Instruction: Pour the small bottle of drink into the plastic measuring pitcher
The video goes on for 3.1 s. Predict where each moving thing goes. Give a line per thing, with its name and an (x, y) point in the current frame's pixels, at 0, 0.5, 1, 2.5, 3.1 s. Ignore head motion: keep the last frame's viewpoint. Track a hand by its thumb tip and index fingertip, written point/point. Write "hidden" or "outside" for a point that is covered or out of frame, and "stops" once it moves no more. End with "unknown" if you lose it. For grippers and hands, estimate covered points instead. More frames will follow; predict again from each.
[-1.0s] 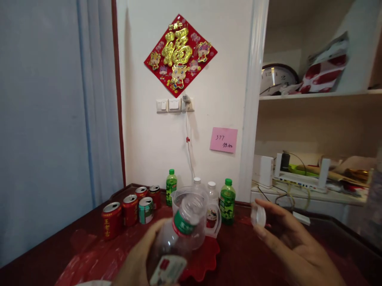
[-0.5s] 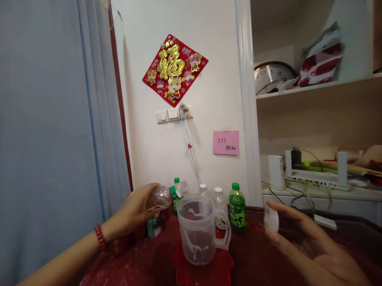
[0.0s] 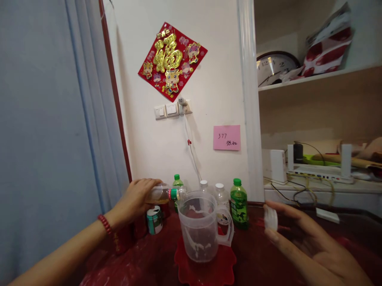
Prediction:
small clear drink bottle with green neck label: (160, 195) (159, 193) (159, 190) (177, 164) (179, 186)
white bottle cap: (271, 218) (268, 220) (267, 220) (264, 223) (263, 225)
left hand: (156, 198)/(163, 185) (154, 195)/(163, 183) (148, 190)/(163, 180) (171, 164)/(190, 168) (170, 181)/(188, 178)
right hand: (268, 230)/(265, 206) (266, 231)/(262, 207) (266, 231)/(262, 206) (261, 234)/(257, 209) (260, 232)/(255, 208)

